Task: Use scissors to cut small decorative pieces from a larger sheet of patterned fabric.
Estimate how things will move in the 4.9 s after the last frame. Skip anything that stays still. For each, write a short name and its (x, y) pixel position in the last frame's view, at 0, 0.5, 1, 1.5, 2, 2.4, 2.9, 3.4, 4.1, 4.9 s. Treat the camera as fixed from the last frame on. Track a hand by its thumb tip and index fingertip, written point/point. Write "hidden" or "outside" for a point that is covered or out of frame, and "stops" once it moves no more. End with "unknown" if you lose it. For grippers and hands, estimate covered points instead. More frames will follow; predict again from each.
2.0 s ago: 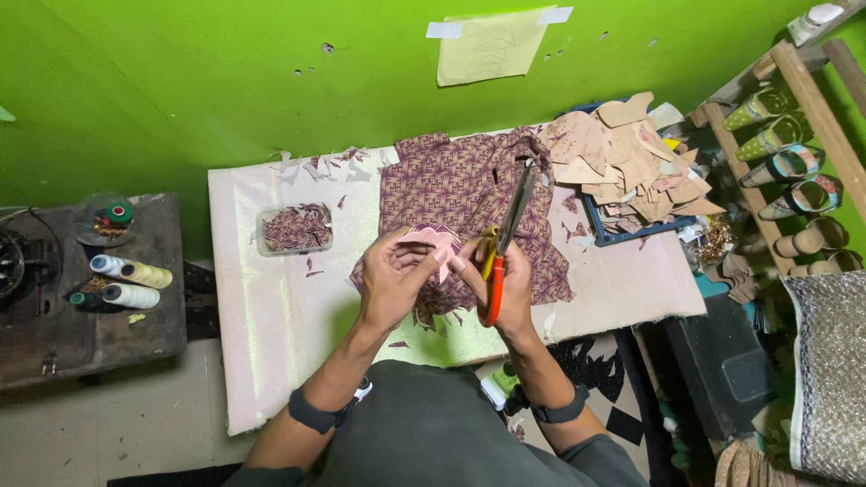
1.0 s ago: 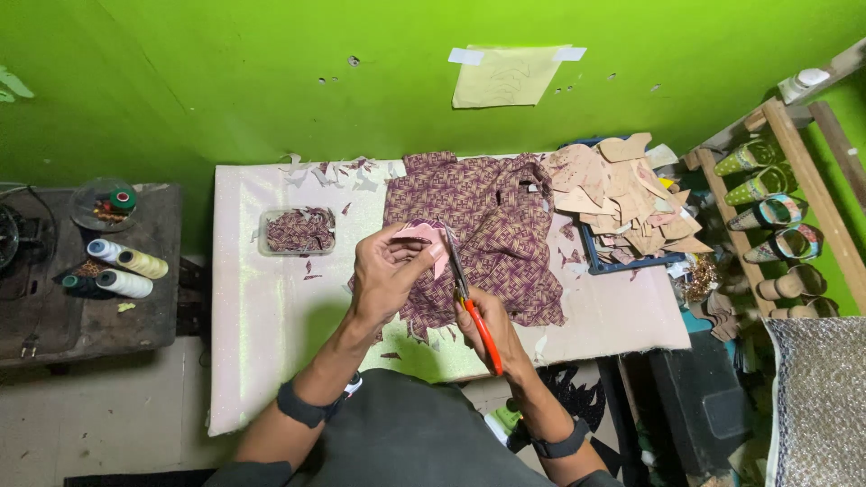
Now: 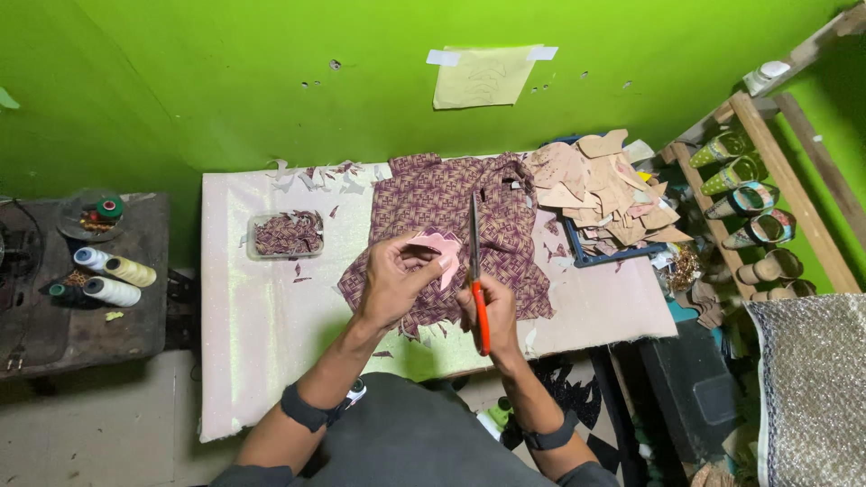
scissors with orange and yellow handles: (476, 275) (505, 260) (464, 283) (459, 282) (470, 283) (467, 294) (475, 296) (475, 294) (472, 293) (466, 291)
pink scalloped template: (442, 249) (445, 267) (436, 243) (438, 243) (434, 249) (431, 257) (430, 258) (437, 253) (440, 256) (449, 252)
small purple patterned fabric cutout: (438, 235) (445, 255) (433, 228) (434, 229) (430, 232) (426, 237) (426, 237) (437, 236) (439, 238) (444, 241)
left hand: (444, 259)/(444, 242) (448, 272)/(451, 260) (433, 239)/(434, 235) (436, 239)/(437, 235) (434, 243)/(436, 237) (434, 251)/(437, 241) (433, 253)/(430, 250) (437, 252)/(437, 245) (441, 253)/(440, 248) (451, 248)/(451, 248)
right hand: (457, 289)/(461, 294) (460, 270)/(478, 270) (459, 303)/(447, 301) (457, 303)/(448, 313) (470, 308)/(461, 309) (457, 313)/(468, 315) (463, 322)/(486, 315) (461, 321)/(481, 313) (454, 319)/(481, 313) (455, 315)/(464, 321)

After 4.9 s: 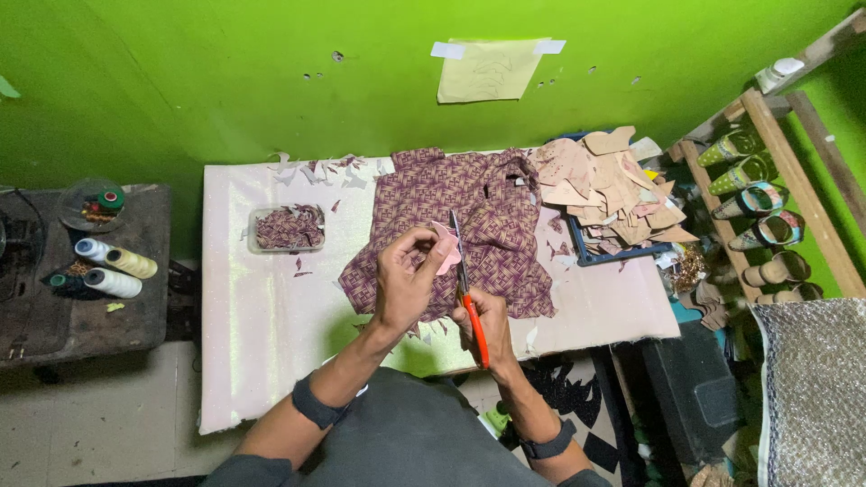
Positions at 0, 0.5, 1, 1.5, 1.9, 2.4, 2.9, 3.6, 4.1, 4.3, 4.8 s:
scissors with orange and yellow handles: (464, 288) (470, 285) (512, 274) (502, 268) (464, 296) (463, 294) (467, 295) (477, 299) (500, 320) (523, 312) (490, 333)
pink scalloped template: (448, 249) (452, 253) (456, 273) (447, 261) (440, 247) (440, 255) (438, 255) (463, 259) (496, 278) (511, 274) (489, 285)
small purple patterned fabric cutout: (442, 238) (446, 241) (459, 266) (444, 256) (434, 242) (435, 249) (432, 251) (461, 253) (504, 264) (523, 260) (514, 267)
left hand: (450, 245)/(449, 245) (452, 250)/(454, 250) (457, 272)/(458, 261) (452, 264)/(453, 252) (442, 248)/(438, 238) (445, 252)/(442, 246) (444, 250)/(438, 246) (467, 256)/(463, 249) (501, 276)/(497, 272) (514, 272)/(511, 268) (491, 284)/(486, 273)
right hand: (453, 312)/(462, 319) (465, 312)/(458, 306) (470, 282)/(486, 265) (462, 273)/(478, 272) (459, 311)/(455, 312) (456, 307)/(460, 317) (453, 308)/(468, 319) (474, 315)/(480, 320) (502, 333)/(507, 339) (515, 315)/(528, 333) (521, 335)/(515, 314)

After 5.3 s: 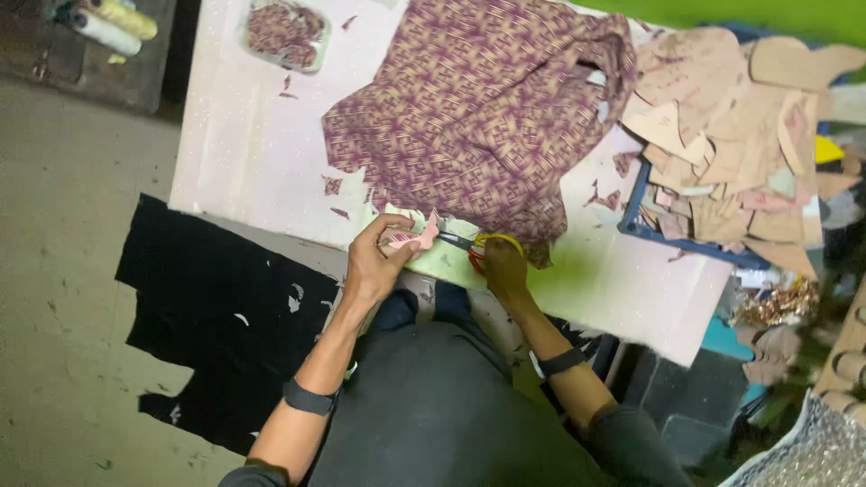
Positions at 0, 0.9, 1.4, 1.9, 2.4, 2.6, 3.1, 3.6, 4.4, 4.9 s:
scissors with orange and yellow handles: (474, 245) (458, 236) stops
pink scalloped template: (421, 237) (201, 338) (184, 284) (254, 124) (241, 62) (255, 65) (268, 147) (330, 223) (412, 213) (381, 182)
small purple patterned fabric cutout: (409, 239) (32, 394) (42, 278) (181, 67) outside outside hidden hidden hidden hidden
purple patterned shirt: (476, 115) (476, 115) (476, 115) (476, 115) (476, 115) (476, 115) (476, 115) (476, 115) (455, 96) (453, 93)
left hand: (415, 243)/(413, 222) (118, 349)/(118, 337) (116, 253)/(123, 235) (209, 91)/(213, 88) (187, 15)/outside (189, 71)/(191, 66) (175, 125)/(191, 141) (294, 168)/(297, 166) (348, 170)/(348, 166) (328, 144)/(338, 142)
right hand: (474, 255)/(490, 243) (183, 308)/(189, 294) (134, 259)/(143, 236) (235, 87)/(242, 81) (219, 24)/(247, 6) (243, 53)/(263, 17) (272, 124)/(276, 122) (340, 214)/(343, 210) (421, 194)/(427, 189) (354, 183)/(393, 122)

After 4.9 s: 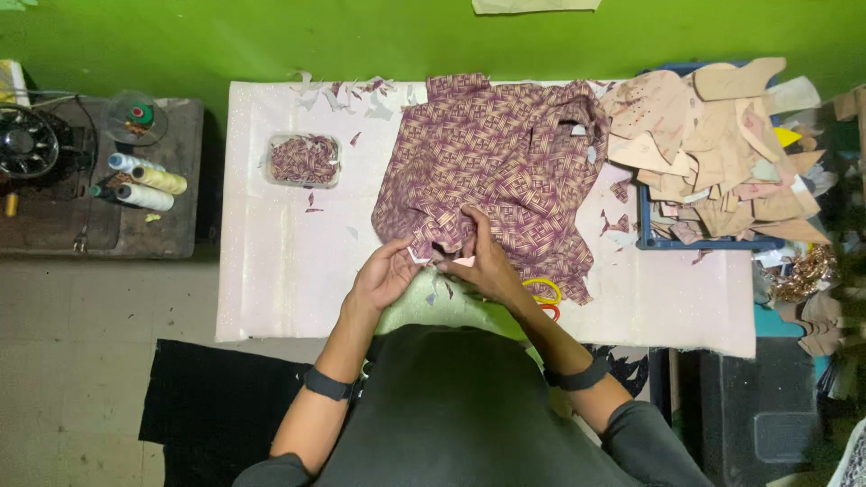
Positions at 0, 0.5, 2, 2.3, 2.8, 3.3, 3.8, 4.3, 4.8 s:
pink scalloped template: (465, 260) (506, 226) (487, 276) (467, 222) (453, 217) (454, 214) (452, 208) (445, 208) (443, 208)
left hand: (406, 239)/(413, 236) (385, 195)/(454, 190) (426, 191)/(451, 190) (434, 200)/(456, 194) (420, 192)/(464, 191) (448, 213)/(466, 207) (442, 207)/(456, 199) (436, 210)/(448, 199) (436, 206)/(443, 217)
right hand: (443, 265)/(467, 210) (507, 211)/(513, 206) (478, 253)/(464, 248) (485, 210)/(484, 191) (473, 205)/(484, 193) (474, 200)/(485, 197) (476, 221)/(486, 195) (481, 230)/(462, 210) (459, 234)/(469, 224)

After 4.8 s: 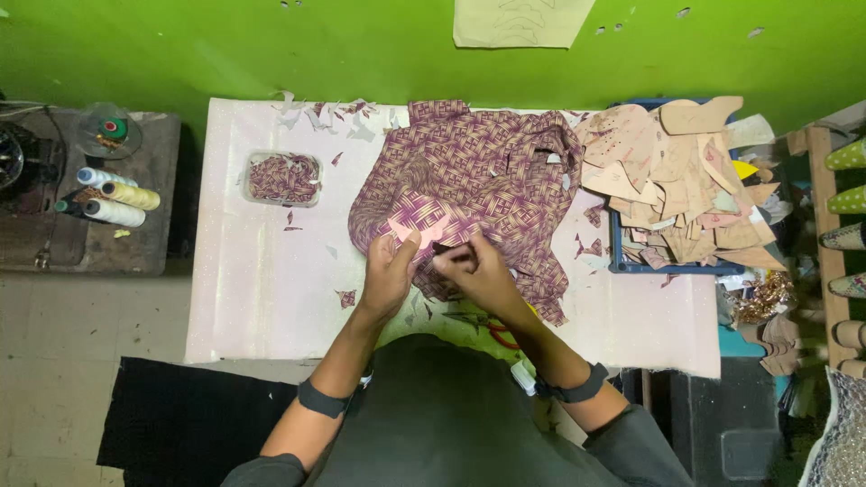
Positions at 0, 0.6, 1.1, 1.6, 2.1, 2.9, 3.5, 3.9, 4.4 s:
pink scalloped template: (424, 235) (434, 232) (432, 231) (433, 235) (433, 235) (410, 244) (392, 285) (392, 290) (384, 268)
purple patterned shirt: (465, 200) (468, 200) (465, 200) (463, 202) (464, 202) (462, 200) (459, 209) (454, 218) (439, 230)
left hand: (417, 233)/(424, 244) (427, 233)/(434, 221) (426, 233)/(433, 222) (426, 237)/(432, 224) (427, 238)/(430, 224) (405, 243)/(407, 233) (383, 285)/(386, 269) (384, 289)/(389, 271) (378, 269)/(377, 246)
right hand: (440, 260)/(449, 249) (456, 226)/(456, 218) (455, 224)/(457, 220) (457, 228)/(457, 221) (456, 226)/(458, 222) (459, 291)/(466, 284) (499, 314)/(502, 303) (492, 325)/(509, 305) (490, 337)/(473, 343)

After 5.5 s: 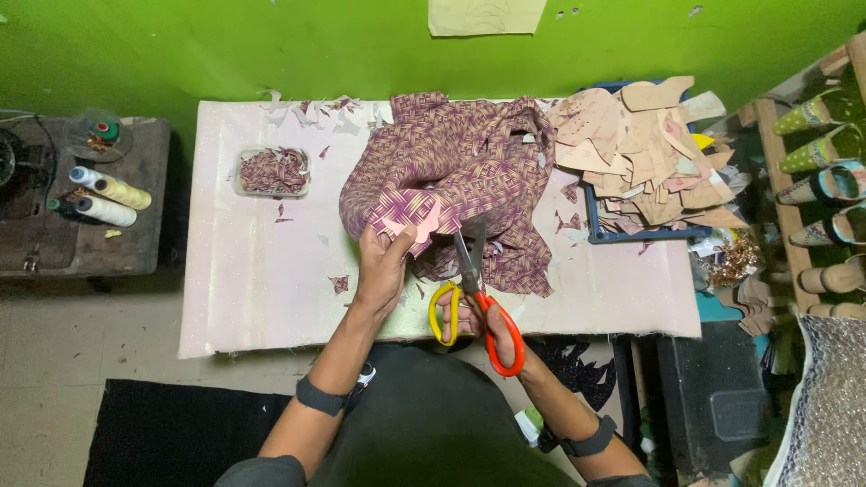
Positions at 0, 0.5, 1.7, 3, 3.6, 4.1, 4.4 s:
scissors with orange and yellow handles: (472, 285) (466, 290) (464, 297) (460, 292) (459, 292) (475, 295) (486, 300)
pink scalloped template: (417, 227) (434, 233) (432, 248) (424, 252) (419, 254) stops
left hand: (412, 228)/(408, 209) (429, 234)/(422, 212) (428, 249)/(417, 223) (418, 255)/(409, 228) (411, 257)/(401, 231) (403, 257)/(399, 226) (409, 257)/(412, 225)
right hand: (498, 306)/(444, 300) (476, 312)/(443, 300) (485, 315)/(449, 323) (484, 311)/(441, 322) (485, 316)/(446, 323) (498, 316)/(478, 326) (521, 324)/(490, 327)

